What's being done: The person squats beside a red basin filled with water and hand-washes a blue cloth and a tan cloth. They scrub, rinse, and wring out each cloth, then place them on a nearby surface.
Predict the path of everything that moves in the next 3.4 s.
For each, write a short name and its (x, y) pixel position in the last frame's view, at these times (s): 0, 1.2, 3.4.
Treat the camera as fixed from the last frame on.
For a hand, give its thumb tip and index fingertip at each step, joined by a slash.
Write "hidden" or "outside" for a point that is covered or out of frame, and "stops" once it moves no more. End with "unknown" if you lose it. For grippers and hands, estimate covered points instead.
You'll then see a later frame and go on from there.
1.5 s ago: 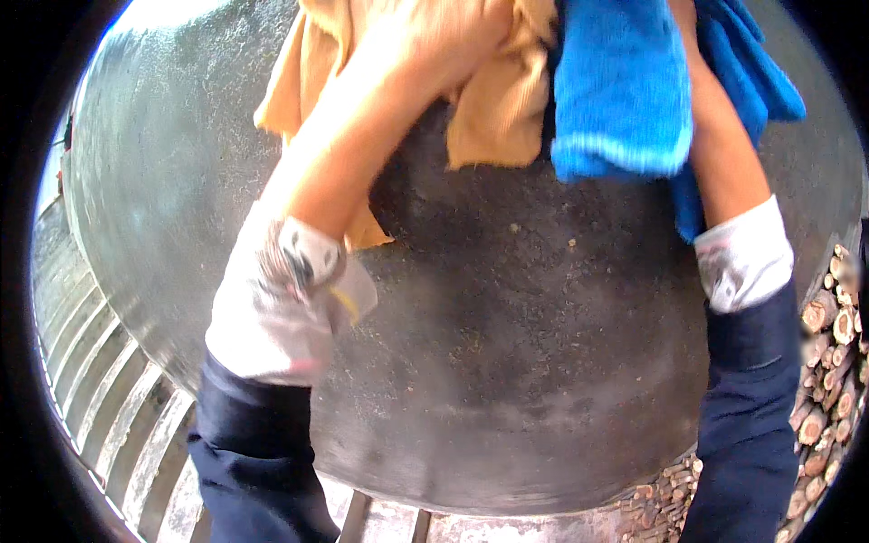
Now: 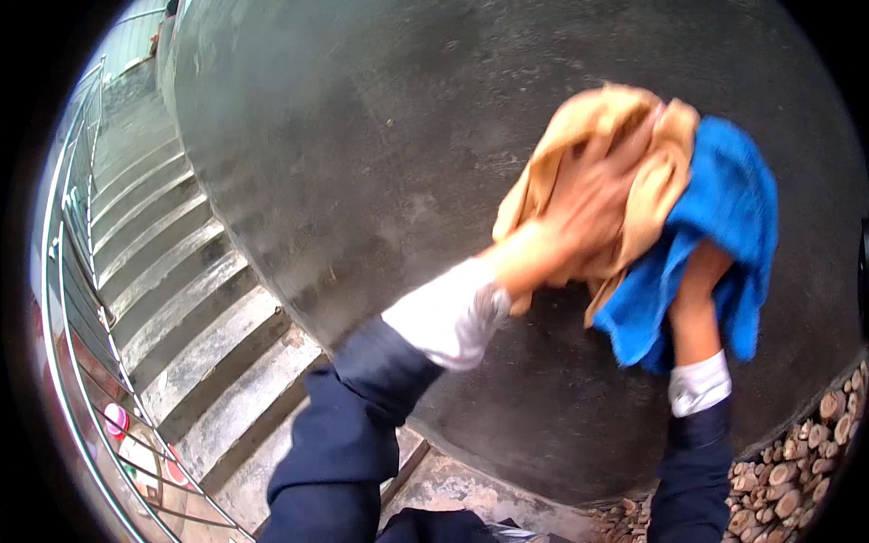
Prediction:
tan cloth: (604, 187) (469, 185) (338, 294)
blue cloth: (703, 224) (586, 193) (371, 267)
left hand: (649, 197)/(672, 154) (513, 193)/(502, 143) (395, 304)/(381, 288)
right hand: (692, 211)/(706, 193) (538, 212)/(550, 187) (347, 271)/(348, 258)

